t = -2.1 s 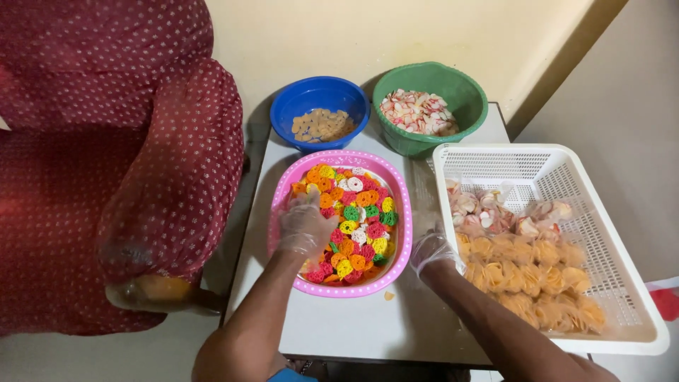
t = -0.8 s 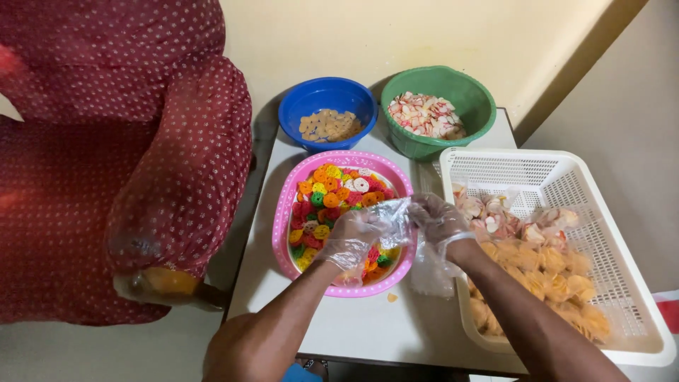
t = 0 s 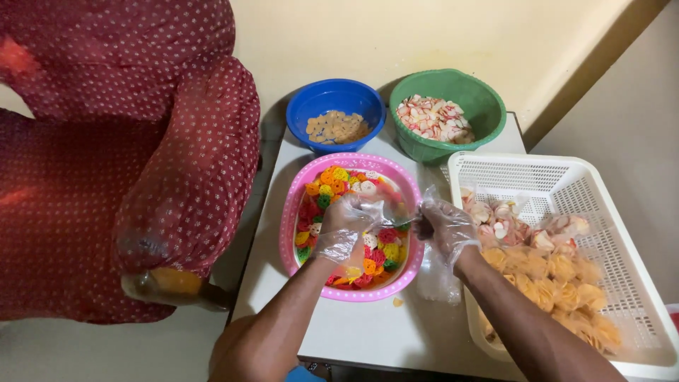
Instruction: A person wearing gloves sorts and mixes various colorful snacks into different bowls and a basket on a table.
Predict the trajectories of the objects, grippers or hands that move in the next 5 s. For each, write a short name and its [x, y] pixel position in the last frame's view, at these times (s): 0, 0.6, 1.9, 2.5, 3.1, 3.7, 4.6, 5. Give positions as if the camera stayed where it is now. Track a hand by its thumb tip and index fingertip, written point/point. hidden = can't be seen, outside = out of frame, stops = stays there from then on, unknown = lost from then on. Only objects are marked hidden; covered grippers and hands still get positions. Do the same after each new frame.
small clear plastic bag: [390, 211] [384, 209] [388, 212] [380, 220] [380, 218] [360, 210] stops
left hand: [390, 216]/[379, 204] [389, 225]/[378, 223] [403, 206]/[376, 207] [383, 209]/[382, 209] [366, 198]/[373, 212] [337, 187]/[341, 204] [341, 190]/[346, 207] [338, 191]/[346, 209]
right hand: [425, 204]/[421, 212] [387, 231]/[397, 222] [412, 222]/[411, 222] [393, 219]/[396, 208] [404, 213]/[405, 208] [382, 253]/[382, 236] [384, 274]/[388, 268] [385, 258]/[386, 252]

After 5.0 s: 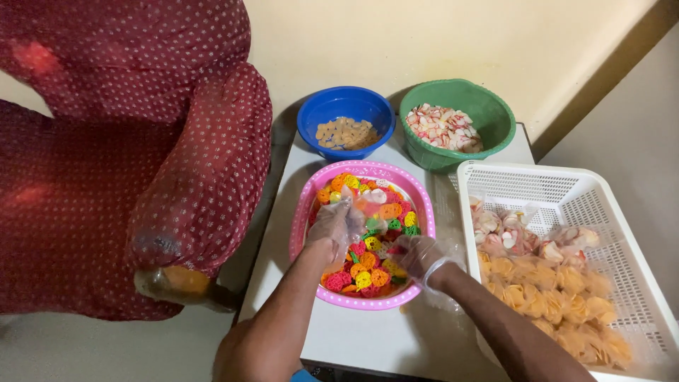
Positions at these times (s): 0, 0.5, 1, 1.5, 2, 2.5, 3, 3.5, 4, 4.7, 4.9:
small clear plastic bag: [370, 215] [385, 219] [382, 233] [375, 220] [375, 220] [373, 219] [382, 222] [390, 238] [386, 238] [373, 224] [374, 225]
red wheel-shaped snack: [396, 250] [399, 222] [375, 243] [361, 224] [361, 227] [357, 224] [368, 231] [384, 245] [378, 249] hidden hidden
yellow wheel-shaped snack: hidden hidden hidden hidden hidden [406, 224] [405, 222] [392, 228] [375, 232] [360, 226] [360, 227]
left hand: [347, 194]/[355, 213] [361, 193]/[372, 214] [373, 211]/[382, 223] [353, 195]/[373, 212] [353, 199]/[372, 213] [345, 198]/[366, 206] [357, 200]/[379, 212] [385, 207]/[399, 216] [369, 202]/[391, 222] [364, 209]/[367, 208] [364, 209]/[370, 211]
right hand: [393, 263]/[393, 257] [392, 221]/[399, 235] [387, 237]/[386, 239] [407, 244]/[405, 245] [408, 277]/[412, 276] [398, 233]/[408, 234] [409, 221]/[416, 223] [399, 226]/[393, 228] [393, 232]/[386, 229] [394, 257]/[393, 251] [379, 265]/[390, 253]

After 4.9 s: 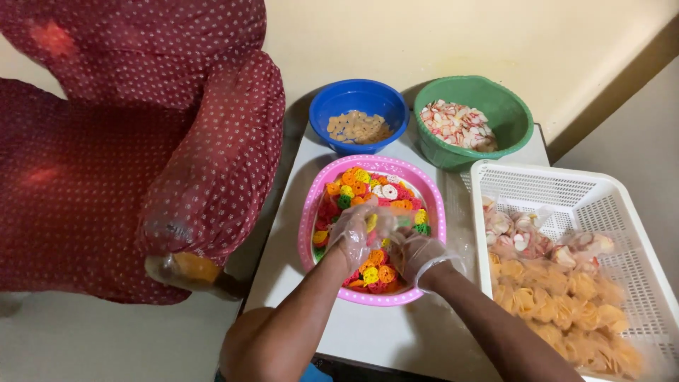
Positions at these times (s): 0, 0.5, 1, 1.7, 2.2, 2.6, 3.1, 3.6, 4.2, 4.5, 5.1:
small clear plastic bag: [385, 221] [383, 221] [384, 213] [394, 223] [393, 231] [393, 230] [398, 234] [380, 214] [385, 219] [383, 217] [386, 222]
yellow wheel-shaped snack: [371, 223] [370, 223] [364, 218] [377, 228] [379, 239] hidden hidden hidden hidden hidden hidden
white wheel-shaped snack: hidden hidden [415, 218] [400, 219] [388, 230] [385, 235] [391, 242] [371, 222] stops
left hand: [376, 204]/[382, 206] [375, 206]/[383, 212] [356, 201]/[378, 210] [383, 210]/[389, 226] [392, 217]/[398, 215] [394, 210]/[397, 219] [392, 202]/[408, 217] [366, 180]/[390, 203] [357, 183]/[379, 210] [353, 189]/[376, 209] [353, 183]/[384, 215]
right hand: [388, 261]/[399, 250] [384, 257]/[397, 253] [416, 216]/[420, 217] [415, 221]/[414, 216] [421, 210]/[420, 204] [411, 221]/[423, 205] [416, 226]/[426, 197] [410, 239]/[409, 223] [403, 232]/[406, 225] [408, 232]/[413, 223] [423, 212]/[422, 205]

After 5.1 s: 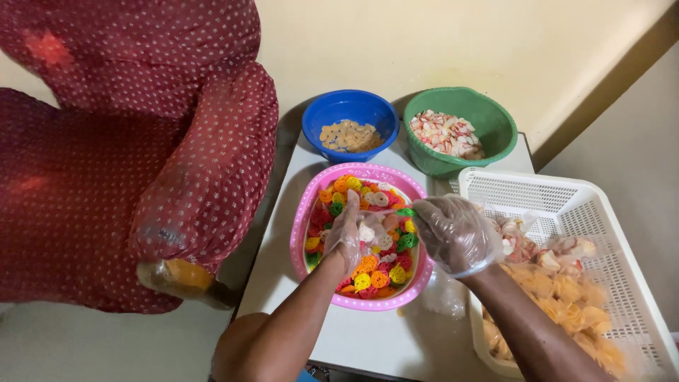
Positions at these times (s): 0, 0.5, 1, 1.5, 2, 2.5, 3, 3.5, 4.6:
small clear plastic bag: [379, 227] [386, 237] [390, 239] [396, 249] [384, 235] [378, 233] [370, 219] [372, 222] [387, 241]
white wheel-shaped snack: [366, 231] [380, 242] [378, 240] [377, 235] [375, 231] [370, 229] [358, 217] [360, 220] hidden
green wheel-shaped snack: [405, 212] [393, 227] [387, 242] [402, 256] [382, 240] [373, 243] [368, 230] [370, 234] [385, 252]
left hand: [346, 190]/[377, 220] [373, 197]/[396, 226] [381, 194]/[397, 228] [400, 212]/[396, 240] [379, 204]/[386, 223] [368, 190]/[392, 209] [349, 190]/[366, 203] [344, 192]/[365, 209] [371, 198]/[391, 221]
right hand: [413, 217]/[413, 210] [412, 239]/[404, 221] [412, 227]/[407, 199] [404, 227]/[405, 225] [411, 228]/[408, 214] [416, 216]/[409, 204] [402, 269]/[400, 258] [398, 261]/[402, 258] [398, 240]/[401, 234]

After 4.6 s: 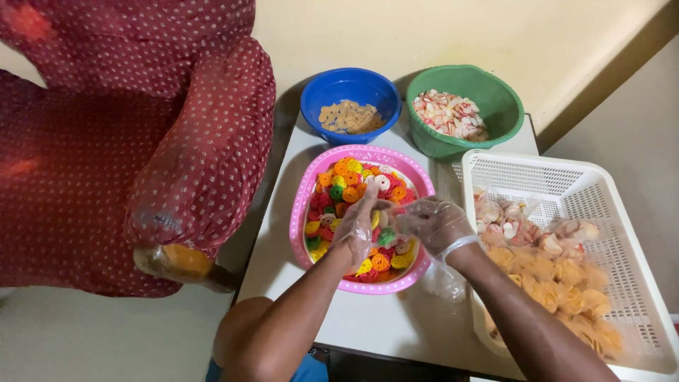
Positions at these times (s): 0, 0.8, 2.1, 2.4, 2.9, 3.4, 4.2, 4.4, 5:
small clear plastic bag: [388, 225] [387, 216] [377, 209] [380, 208] [387, 223] [391, 233] [378, 212] stops
green wheel-shaped snack: [386, 237] [378, 230] [371, 222] [372, 222] [385, 234] [386, 244] [371, 225] stops
yellow wheel-shaped snack: [376, 220] [369, 213] [360, 207] [360, 206] [374, 216] hidden hidden hidden hidden
yellow wheel-shaped snack: hidden hidden hidden [417, 196] [396, 220] [387, 227] [369, 210] stops
left hand: [372, 182]/[393, 205] [374, 179]/[390, 196] [346, 174]/[370, 192] [344, 172]/[368, 191] [373, 177]/[398, 198] [397, 188]/[401, 210] [368, 176]/[369, 199] [366, 178]/[374, 197] [369, 174]/[384, 193]
right hand: [399, 224]/[402, 218] [419, 190]/[412, 197] [403, 251]/[395, 247] [412, 202]/[418, 202] [394, 219]/[398, 217] [390, 229]/[388, 225] [387, 253]/[390, 250] [384, 269]/[390, 263] [375, 258]/[377, 258]

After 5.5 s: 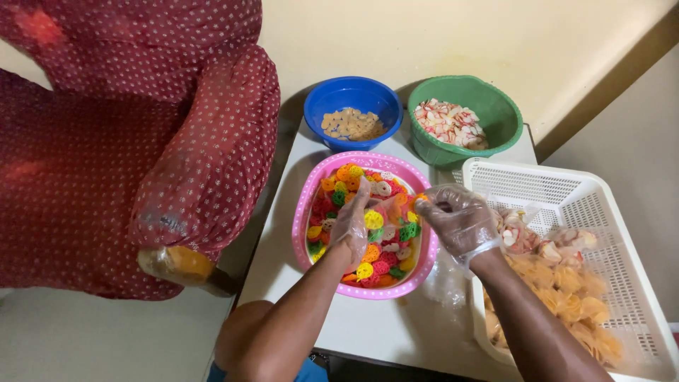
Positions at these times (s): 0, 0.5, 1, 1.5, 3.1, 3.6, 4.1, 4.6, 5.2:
small clear plastic bag: [383, 220] [391, 237] [388, 224] [385, 220] [381, 219] [386, 227] [388, 231] [392, 226] [451, 218]
green wheel-shaped snack: [375, 235] [384, 250] hidden hidden hidden hidden hidden hidden hidden
yellow wheel-shaped snack: [373, 220] [384, 229] [376, 219] [372, 219] [369, 216] [376, 222] hidden hidden hidden
orange wheel-shaped snack: [421, 198] [389, 240] [382, 230] [378, 228] [375, 227] [384, 235] [386, 237] [392, 232] [453, 225]
green wheel-shaped snack: hidden hidden hidden hidden [407, 223] [396, 218] [385, 219] [390, 215] [447, 213]
left hand: [365, 175]/[382, 204] [383, 189]/[401, 224] [374, 181]/[389, 209] [369, 184]/[380, 202] [369, 180]/[378, 199] [378, 181]/[396, 210] [376, 187]/[389, 210] [380, 190]/[393, 205] [442, 199]/[436, 194]
right hand: [414, 202]/[418, 202] [391, 234]/[397, 225] [412, 210]/[407, 210] [404, 246]/[405, 239] [405, 236]/[408, 232] [401, 225]/[401, 221] [396, 228]/[389, 226] [396, 236]/[420, 199] [471, 210]/[466, 212]

